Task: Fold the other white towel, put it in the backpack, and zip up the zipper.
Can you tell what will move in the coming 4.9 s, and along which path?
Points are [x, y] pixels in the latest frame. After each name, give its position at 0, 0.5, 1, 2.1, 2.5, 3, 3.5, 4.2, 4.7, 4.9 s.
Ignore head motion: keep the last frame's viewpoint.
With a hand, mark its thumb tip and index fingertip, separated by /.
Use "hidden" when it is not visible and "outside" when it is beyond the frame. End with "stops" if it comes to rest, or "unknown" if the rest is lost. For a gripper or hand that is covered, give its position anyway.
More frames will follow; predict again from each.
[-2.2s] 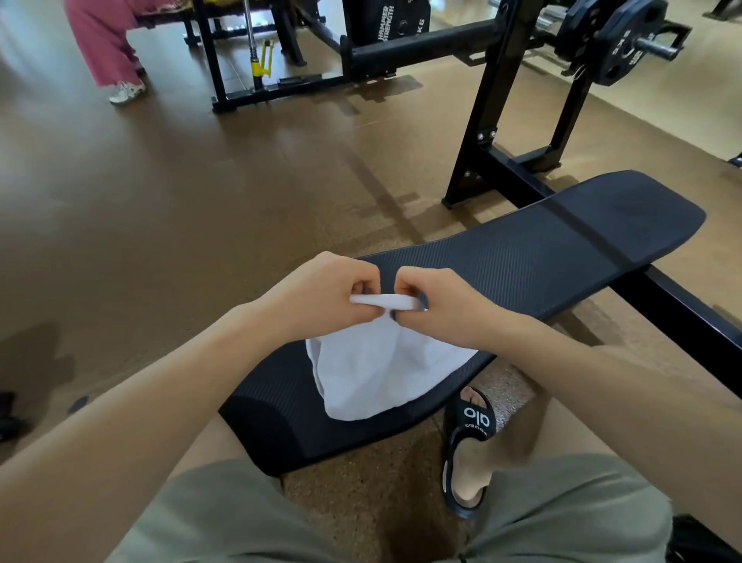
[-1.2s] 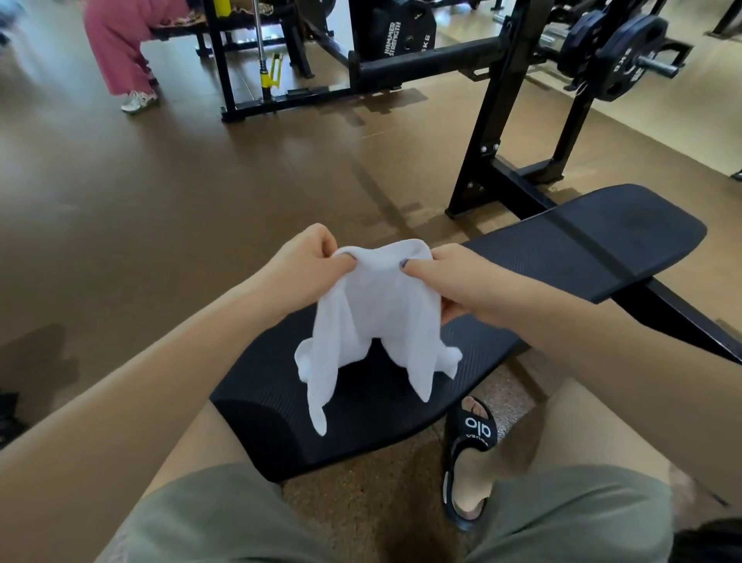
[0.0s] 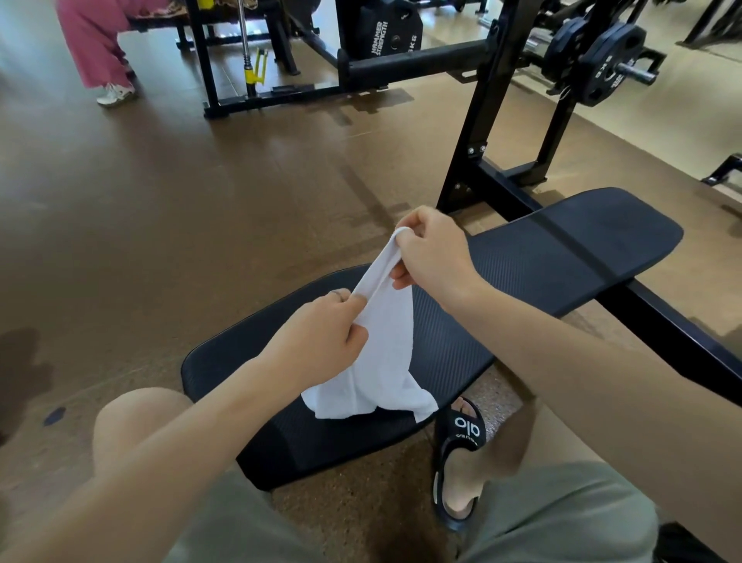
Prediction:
white towel: [380, 342] [375, 316] [344, 348] [369, 333] [378, 331] [399, 314] [398, 295] [373, 287] [375, 293] [375, 285]
left hand: [352, 322]/[349, 330] [328, 306]/[309, 331] [356, 286]/[346, 304] [357, 271]/[350, 275] [372, 272]/[366, 272] [354, 314]/[350, 317] [284, 310]/[285, 311] [264, 253]/[261, 258] [264, 249]/[269, 246] [258, 241]/[266, 239]
right hand: [410, 232]/[397, 235] [465, 234]/[465, 232] [355, 315]/[363, 295] [387, 274]/[393, 282] [384, 261]/[390, 269] [416, 238]/[423, 243] [485, 211]/[481, 215] [498, 216]/[486, 206] [500, 224]/[486, 224] [499, 218]/[488, 218]

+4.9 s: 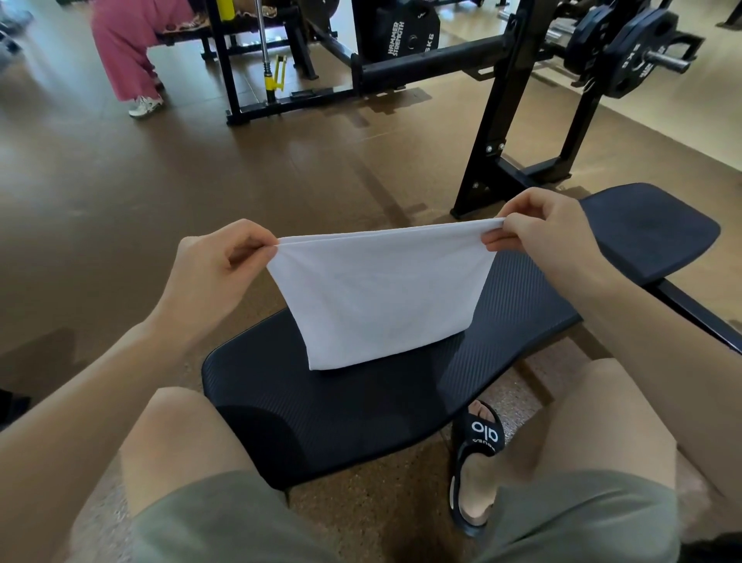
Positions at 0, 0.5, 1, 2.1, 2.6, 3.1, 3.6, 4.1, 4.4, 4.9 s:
white towel: [383, 290] [383, 285] [385, 286] [366, 340] [367, 351] [365, 348] [366, 345] [367, 345] [366, 344] [364, 352]
left hand: [268, 248]/[276, 246] [264, 244]/[276, 239] [266, 247]/[278, 248] [295, 421]/[304, 424] [307, 435]/[311, 439] [366, 435]/[358, 423] [347, 449]/[355, 437] [362, 431]/[381, 416] [375, 443]/[377, 422] [345, 326]/[331, 298]
right hand: [510, 221]/[498, 221] [501, 211]/[497, 211] [495, 210]/[491, 210] [469, 385]/[462, 379] [484, 413]/[467, 392] [479, 402]/[466, 394] [415, 423]/[408, 420] [412, 429]/[408, 428] [395, 395]/[386, 359] [366, 324]/[366, 298]

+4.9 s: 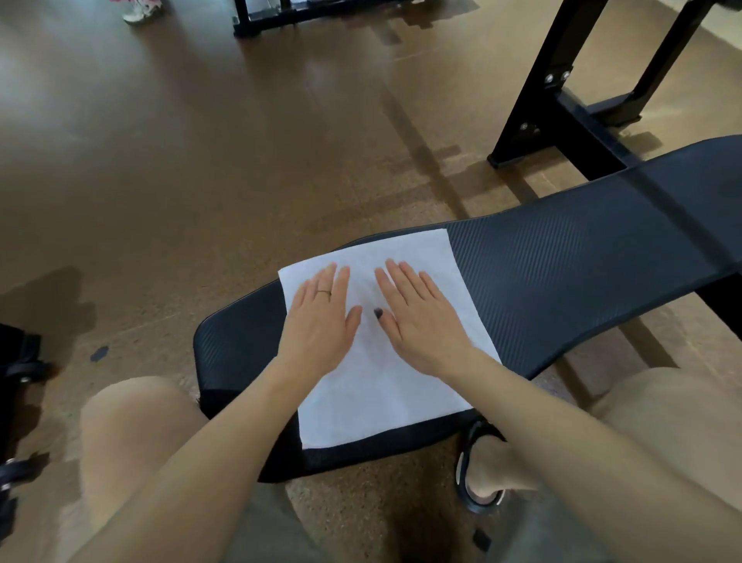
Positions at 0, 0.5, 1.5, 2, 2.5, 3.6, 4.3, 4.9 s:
white towel: [371, 337] [371, 337] [380, 331] [362, 334] [331, 355] [333, 349] [338, 351] [336, 339]
left hand: [357, 304]/[342, 268] [341, 293]/[324, 261] [490, 390]/[489, 375] [411, 416]/[411, 395] [306, 442]/[316, 456] [308, 420]/[310, 440] [283, 327]/[273, 336] [293, 313]/[285, 323]
right hand: [382, 306]/[384, 271] [436, 255]/[441, 230] [449, 220]/[447, 218] [408, 201]/[397, 205] [290, 251]/[285, 256] [298, 246]/[294, 253] [294, 265]/[292, 247] [304, 435]/[319, 430]

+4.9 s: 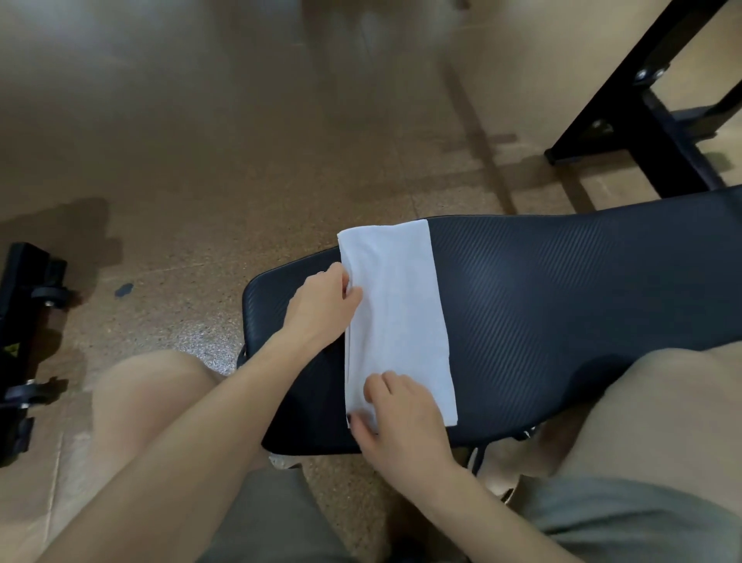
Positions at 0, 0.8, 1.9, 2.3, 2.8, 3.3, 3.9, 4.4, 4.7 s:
left hand: [353, 286]/[344, 296] [351, 294]/[350, 296] [347, 298]/[346, 303] [351, 301]/[344, 301] [341, 304]/[345, 302] [347, 273]/[345, 240] [342, 275]/[342, 237] [368, 363]/[363, 311] [355, 390]/[361, 372]
right hand: [354, 415]/[371, 413] [394, 365]/[408, 323] [384, 364]/[400, 322] [385, 364]/[401, 321] [382, 344]/[397, 301] [388, 263]/[402, 227] [398, 262]/[410, 227] [405, 412]/[411, 364] [403, 429]/[409, 373]

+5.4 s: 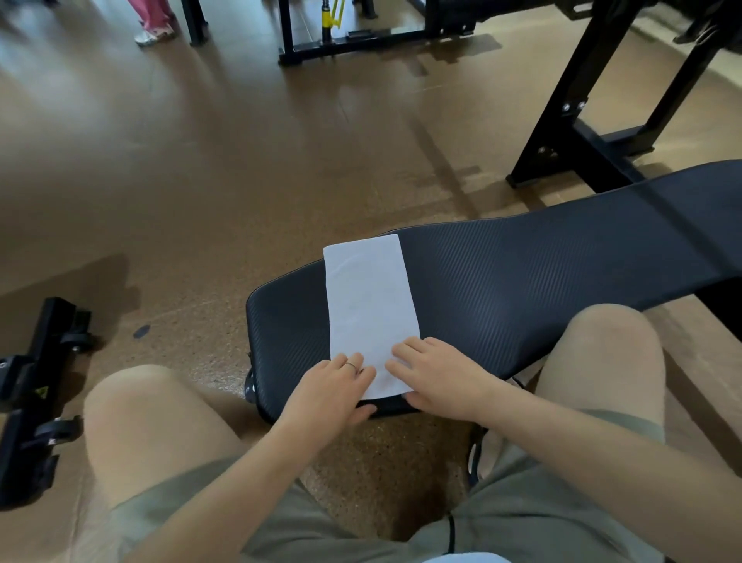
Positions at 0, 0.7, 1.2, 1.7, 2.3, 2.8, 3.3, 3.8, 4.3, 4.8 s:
white towel: [372, 313] [371, 303] [372, 306] [375, 312] [373, 313] [373, 313] [373, 311] [373, 308] [369, 297] [367, 295]
left hand: [373, 405]/[361, 381] [353, 368]/[356, 361] [337, 387]/[361, 361] [346, 356]/[350, 359] [349, 345]/[349, 349] [351, 344]/[352, 333] [346, 374]/[367, 355] [363, 369]/[369, 349] [341, 314]/[343, 312] [342, 306]/[337, 308]
right hand: [409, 389]/[399, 372] [414, 372]/[391, 353] [415, 357]/[403, 351] [411, 338]/[432, 356] [416, 326]/[421, 332] [418, 328]/[422, 330] [415, 323]/[417, 329] [428, 357]/[413, 342] [407, 290]/[407, 286] [410, 292]/[411, 284]

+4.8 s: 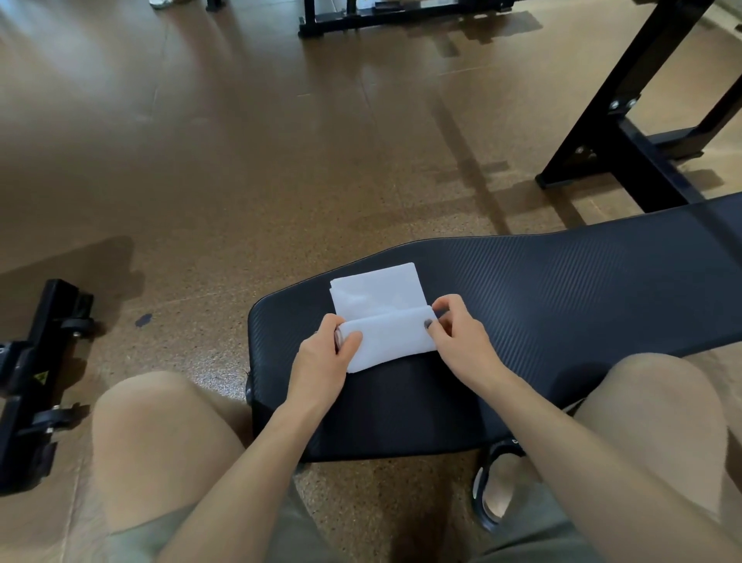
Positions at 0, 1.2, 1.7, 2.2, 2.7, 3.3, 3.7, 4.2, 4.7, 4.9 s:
white towel: [380, 317] [382, 340] [381, 379] [387, 387] [457, 406] hidden outside outside outside outside
left hand: [353, 331]/[347, 332] [357, 375]/[366, 367] [335, 357]/[347, 364] [370, 387]/[362, 370] [449, 408]/[461, 397] outside outside outside outside outside
right hand: [429, 318]/[431, 310] [432, 366]/[429, 369] [415, 337]/[411, 332] [419, 347]/[412, 348] [465, 350]/[472, 362] outside outside outside outside outside

